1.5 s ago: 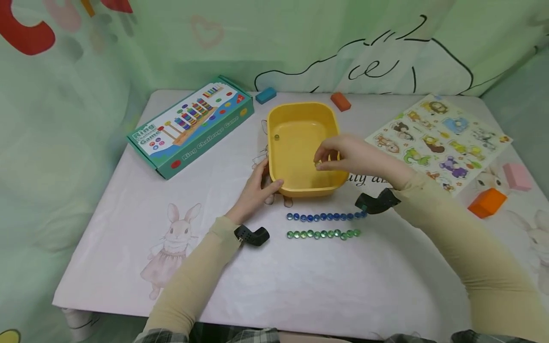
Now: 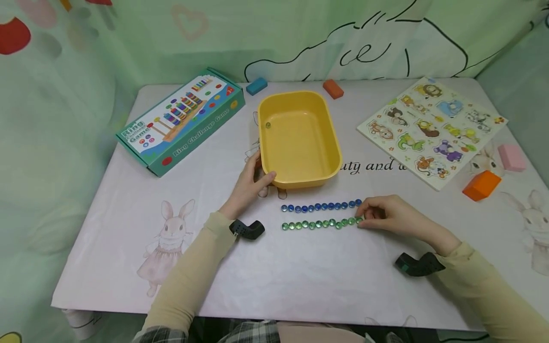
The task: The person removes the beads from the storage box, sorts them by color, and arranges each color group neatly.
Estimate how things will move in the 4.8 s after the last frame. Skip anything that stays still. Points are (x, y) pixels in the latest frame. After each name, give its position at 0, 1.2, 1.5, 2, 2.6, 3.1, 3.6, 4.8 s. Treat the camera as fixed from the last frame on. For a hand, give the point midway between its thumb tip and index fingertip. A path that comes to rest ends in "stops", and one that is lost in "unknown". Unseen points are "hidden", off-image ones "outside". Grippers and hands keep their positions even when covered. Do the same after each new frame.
green glass bead: (269, 125) (269, 125) (269, 125) (269, 125) hidden hidden (300, 143) (372, 215)
right hand: (369, 222) (314, 160) (295, 142) (287, 131) (280, 133) (295, 136) (314, 143) (384, 216)

